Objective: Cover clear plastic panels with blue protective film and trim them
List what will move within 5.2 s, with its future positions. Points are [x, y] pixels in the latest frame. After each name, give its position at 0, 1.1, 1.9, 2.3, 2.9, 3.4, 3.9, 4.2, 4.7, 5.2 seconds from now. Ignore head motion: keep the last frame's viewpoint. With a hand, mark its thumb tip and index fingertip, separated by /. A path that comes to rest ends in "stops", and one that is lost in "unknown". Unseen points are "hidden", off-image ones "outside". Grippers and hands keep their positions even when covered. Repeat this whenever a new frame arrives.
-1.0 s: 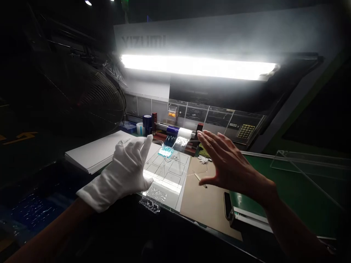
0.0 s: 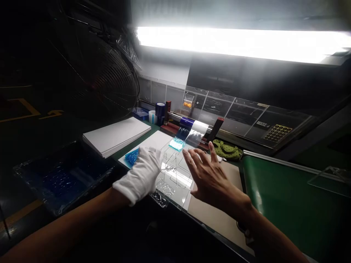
clear plastic panel: [165, 174] [160, 191] [132, 200] [154, 214] [176, 259] outside [176, 224] [159, 215] [167, 219] [176, 194]
clear plastic panel: [189, 179] [199, 193] stops
white utility knife: [211, 180] [211, 180] [210, 173] [197, 194] [193, 249] outside [214, 244] [224, 211] stops
right hand: [193, 189]/[186, 149] [192, 204]/[206, 178] [211, 172]/[211, 173] [199, 191]/[194, 196] outside/[187, 257] outside [213, 237]/[211, 230] [222, 212]/[226, 203] [167, 239]/[182, 193] [167, 196]/[178, 174]

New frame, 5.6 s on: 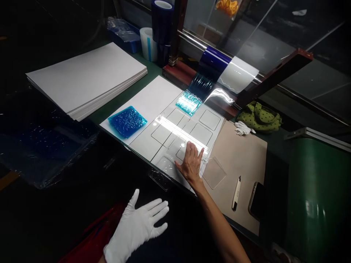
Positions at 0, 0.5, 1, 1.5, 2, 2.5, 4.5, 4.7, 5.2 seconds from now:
clear plastic panel: [214, 173] [214, 173] [213, 170] [213, 168] [201, 209] outside [169, 235] [161, 237] [160, 258]
white utility knife: [236, 194] [236, 194] [236, 194] [236, 194] [236, 194] [236, 194] [236, 194] [236, 194] [228, 196]
left hand: [145, 200]/[164, 200] [141, 199]/[155, 193] [137, 203]/[153, 194] [149, 226]/[168, 208] outside/[173, 221] outside [178, 245]/[184, 213] [165, 252]/[179, 219] outside/[169, 240]
right hand: [178, 158]/[188, 142] [176, 156]/[187, 139] [212, 157]/[219, 155] [213, 163]/[217, 159] [246, 226]/[230, 215] outside [228, 252]/[227, 258] [232, 209]/[229, 206] [241, 205]/[229, 201]

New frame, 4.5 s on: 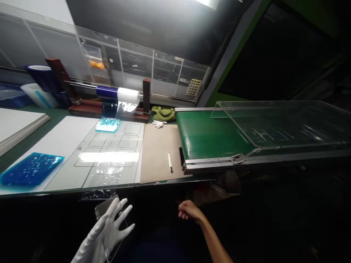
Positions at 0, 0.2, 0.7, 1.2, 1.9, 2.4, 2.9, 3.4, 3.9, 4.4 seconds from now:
clear plastic panel: [111, 223] [101, 229] [83, 232] [107, 248] [114, 248] [109, 233] [104, 205] [109, 188] [117, 142] [117, 139]
white utility knife: [170, 162] [170, 162] [158, 166] [134, 227] [138, 234] [164, 193] [171, 164] stops
left hand: [102, 209]/[116, 194] [89, 219]/[110, 200] [104, 244]/[79, 202] outside/[111, 202] outside/[123, 199] [115, 255]/[105, 193] [113, 212]/[74, 191] [109, 184]/[92, 169] [93, 194]/[59, 188] [88, 191]/[60, 187]
right hand: [172, 198]/[173, 202] [162, 171]/[162, 172] [151, 160]/[150, 165] outside/[130, 240] outside/[142, 246] [149, 202]/[156, 200] [151, 174]/[151, 158] [112, 208]/[115, 174] [121, 151]/[121, 133] [121, 148]/[119, 132]

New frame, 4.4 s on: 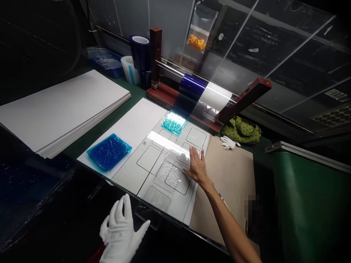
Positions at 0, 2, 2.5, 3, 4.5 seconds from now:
white utility knife: [222, 199] [222, 199] [222, 199] [222, 199] [225, 206]
blue film-covered plastic panel: [174, 123] [173, 122] [161, 135] [143, 155] [132, 177]
blue protective film roll: [193, 86] [191, 85] [188, 82] [184, 77] [191, 85]
left hand: [145, 214]/[126, 195] [173, 119]/[167, 122] unknown
right hand: [183, 165]/[190, 147] [180, 221]/[181, 208] [172, 165]/[173, 161] [143, 165]/[151, 174] [225, 208]/[220, 208]

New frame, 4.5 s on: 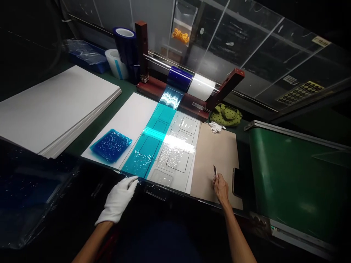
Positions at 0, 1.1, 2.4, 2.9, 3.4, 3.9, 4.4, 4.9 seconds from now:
clear plastic panel: [162, 178] [162, 178] [161, 191] [160, 190] [150, 140] [148, 145] stops
white utility knife: [216, 178] [179, 176] [184, 180] [174, 172] [190, 175] [192, 178] [182, 154] [178, 149]
right hand: [216, 176]/[212, 178] [178, 175]/[175, 176] [185, 179]/[181, 179] [170, 168]/[167, 171] [190, 174]/[188, 174] [192, 176]/[190, 177] [177, 151]/[175, 152] [174, 146]/[172, 150]

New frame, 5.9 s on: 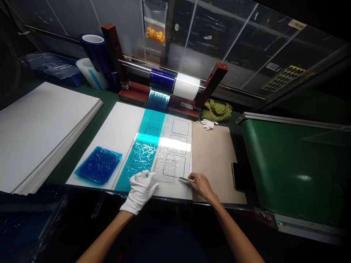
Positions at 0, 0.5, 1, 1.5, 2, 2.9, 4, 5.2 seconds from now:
clear plastic panel: [166, 167] [166, 167] [167, 169] [153, 148] [151, 133] [149, 135] stops
white utility knife: [188, 180] [187, 185] [184, 188] [191, 186] [188, 194] [150, 170] [157, 172] [174, 179]
blue film-covered plastic panel: [128, 180] [128, 180] [128, 180] [128, 180] [128, 180] [128, 180] [127, 184] [96, 169]
left hand: [157, 182]/[154, 173] [160, 184]/[160, 175] [157, 177]/[158, 174] [151, 149]/[150, 148] [150, 125]/[146, 124] [125, 175]/[126, 168] [116, 193]/[120, 199] [80, 172]/[83, 176]
right hand: [190, 180]/[188, 180] [188, 186]/[187, 186] [181, 189]/[182, 189] [190, 186]/[190, 187] [186, 192]/[186, 195] [151, 173]/[144, 168] [158, 172]/[151, 171] [174, 181]/[168, 174]

